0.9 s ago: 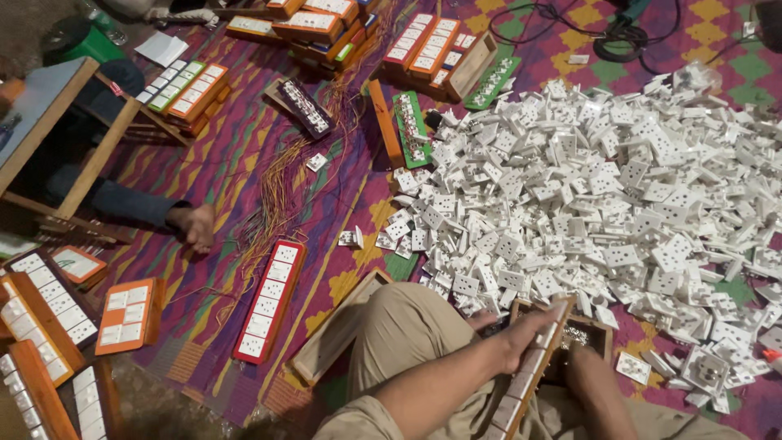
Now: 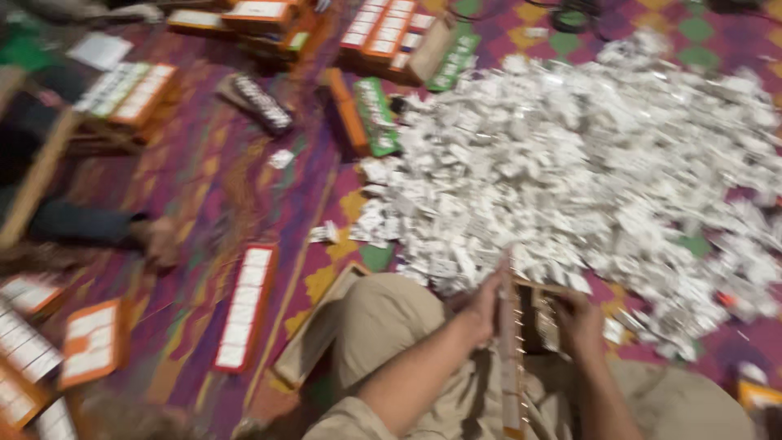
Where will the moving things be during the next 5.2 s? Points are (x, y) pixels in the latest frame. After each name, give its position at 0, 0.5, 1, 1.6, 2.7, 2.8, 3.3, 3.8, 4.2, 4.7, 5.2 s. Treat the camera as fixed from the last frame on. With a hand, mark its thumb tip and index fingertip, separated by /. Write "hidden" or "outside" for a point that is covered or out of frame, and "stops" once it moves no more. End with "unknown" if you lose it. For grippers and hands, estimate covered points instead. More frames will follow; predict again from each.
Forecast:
yellow panel with white sockets: (511, 348) (485, 345) (502, 297) (598, 283) (519, 231) (522, 234) (528, 240) (556, 289) (552, 281) (360, 191) (263, 383)
wooden compartment tray of screws: (546, 318) (552, 324) (552, 324) (552, 324) (552, 324) (552, 324) (552, 324) (552, 324) (552, 324) (530, 316) (526, 320)
left hand: (504, 268)/(509, 281) (477, 264)/(493, 282) (440, 252)/(461, 251) (522, 325)/(524, 272) (501, 295)/(519, 276) (498, 295)/(521, 280) (499, 300)/(519, 282) (508, 318)/(511, 278) (512, 339)/(505, 267) (421, 259)/(379, 227) (264, 353)/(284, 342)
right hand: (553, 300)/(555, 293) (529, 315)/(530, 307) (548, 351)/(544, 314) (659, 252)/(647, 253) (532, 328)/(529, 327) (533, 330)/(530, 329) (534, 320)/(539, 313) (577, 296)/(564, 293) (562, 293)/(550, 290) (563, 295)/(557, 294) (571, 295)/(565, 292)

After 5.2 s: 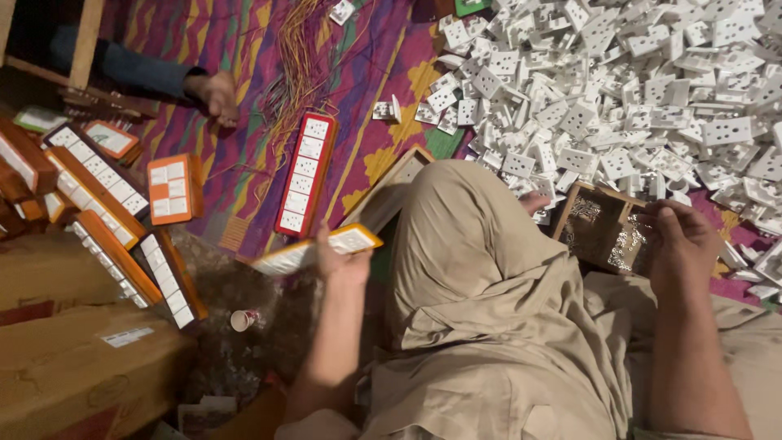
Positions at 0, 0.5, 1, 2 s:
yellow panel with white sockets: (318, 249) (378, 213) (387, 208) (389, 184)
left hand: (319, 223)/(338, 215) (348, 213)/(319, 199) (369, 254)/(353, 217) (369, 229)/(355, 195)
right hand: (666, 212)/(661, 207) (672, 219)/(667, 212) (656, 226)/(653, 221) (611, 210)/(616, 200)

